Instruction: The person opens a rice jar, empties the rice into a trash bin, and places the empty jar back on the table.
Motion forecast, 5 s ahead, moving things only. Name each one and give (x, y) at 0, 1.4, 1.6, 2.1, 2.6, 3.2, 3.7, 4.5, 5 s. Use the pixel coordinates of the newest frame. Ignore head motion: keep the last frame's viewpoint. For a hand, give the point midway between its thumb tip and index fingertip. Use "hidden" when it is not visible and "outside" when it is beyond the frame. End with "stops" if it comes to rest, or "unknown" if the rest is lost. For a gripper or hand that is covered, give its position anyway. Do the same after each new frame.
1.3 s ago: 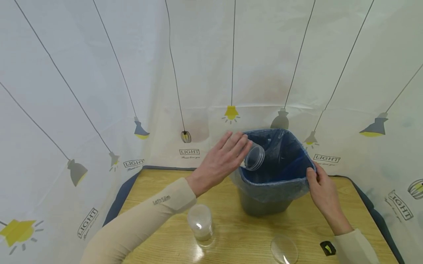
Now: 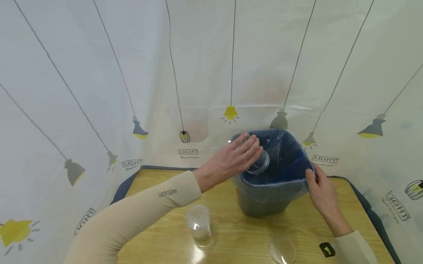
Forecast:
clear plastic jar: (254, 158) (253, 160) (252, 159) (238, 153) (200, 160) (172, 186) (169, 199) (168, 205) (169, 207)
left hand: (250, 149) (245, 151) (242, 151) (230, 153) (202, 161) (178, 186) (173, 200) (172, 206) (172, 206)
right hand: (306, 163) (305, 163) (305, 163) (305, 163) (304, 164) (304, 164) (305, 163) (313, 169) (312, 179)

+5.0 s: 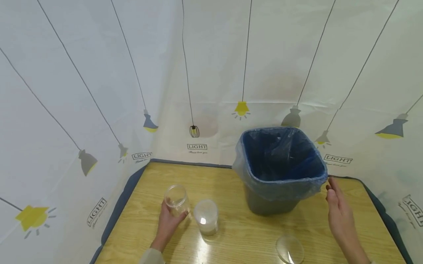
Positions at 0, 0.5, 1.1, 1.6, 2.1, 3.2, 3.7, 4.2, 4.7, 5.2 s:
clear jar of rice: (207, 219) (207, 219) (207, 219) (207, 219) (207, 219) (215, 216) (233, 220) (249, 225) stops
clear rice jar lid: (206, 211) (206, 211) (206, 211) (206, 211) (206, 211) (218, 210) (240, 215) (259, 222) (262, 223) (263, 224)
left hand: (180, 201) (171, 197) (193, 196) (211, 204) (208, 209) (217, 211) (234, 216) (246, 220) stops
right hand: (325, 179) (323, 181) (319, 190) (316, 200) (308, 202) (297, 207) (278, 211) (265, 211) (258, 210) (256, 212)

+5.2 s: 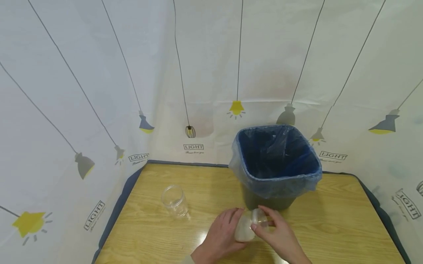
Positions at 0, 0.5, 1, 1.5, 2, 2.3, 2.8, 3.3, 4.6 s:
clear jar of rice: (246, 226) (247, 223) (248, 227) (249, 228) (250, 230) (251, 231) (252, 233) (249, 222) (248, 223)
clear rice jar lid: (260, 221) (260, 219) (260, 220) (262, 222) (264, 224) (265, 225) (264, 230) (261, 217) (260, 219)
left hand: (245, 220) (246, 218) (249, 222) (251, 224) (253, 225) (254, 227) (255, 230) (247, 217) (247, 216)
right hand: (253, 210) (256, 204) (253, 208) (255, 210) (258, 212) (258, 215) (256, 219) (257, 204) (252, 211)

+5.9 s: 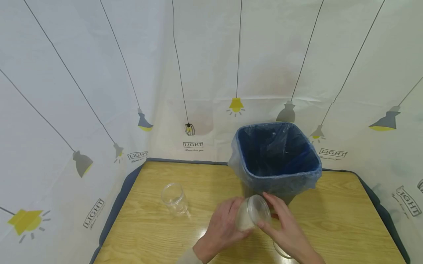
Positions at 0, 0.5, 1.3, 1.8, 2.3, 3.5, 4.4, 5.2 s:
right hand: (257, 203) (254, 203) (254, 210) (255, 206) (255, 202) (252, 211) (253, 207) (255, 211)

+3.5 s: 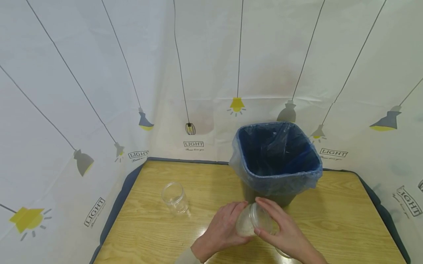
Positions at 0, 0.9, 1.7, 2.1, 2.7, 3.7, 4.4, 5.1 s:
right hand: (253, 210) (253, 206) (256, 210) (259, 202) (256, 208) (258, 202) (255, 207) (255, 208)

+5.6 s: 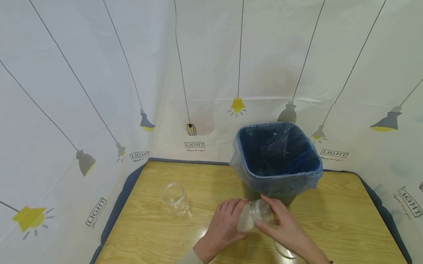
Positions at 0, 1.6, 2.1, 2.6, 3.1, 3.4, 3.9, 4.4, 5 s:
clear jar of rice: (248, 217) (233, 209) (232, 208) (232, 207) (231, 205) (230, 202) (229, 203) (222, 197) (214, 172)
clear rice jar lid: (262, 213) (322, 244) (320, 247) (321, 247) stops
trash bin with blue liner: (276, 167) (276, 167) (276, 167) (276, 167) (276, 167) (276, 167) (276, 167) (273, 167) (267, 170)
left hand: (246, 212) (234, 206) (233, 204) (233, 203) (232, 201) (230, 199) (230, 199) (222, 193) (213, 170)
right hand: (256, 203) (308, 235) (307, 239) (309, 236) (326, 197) (325, 174) (315, 155) (310, 159) (303, 162)

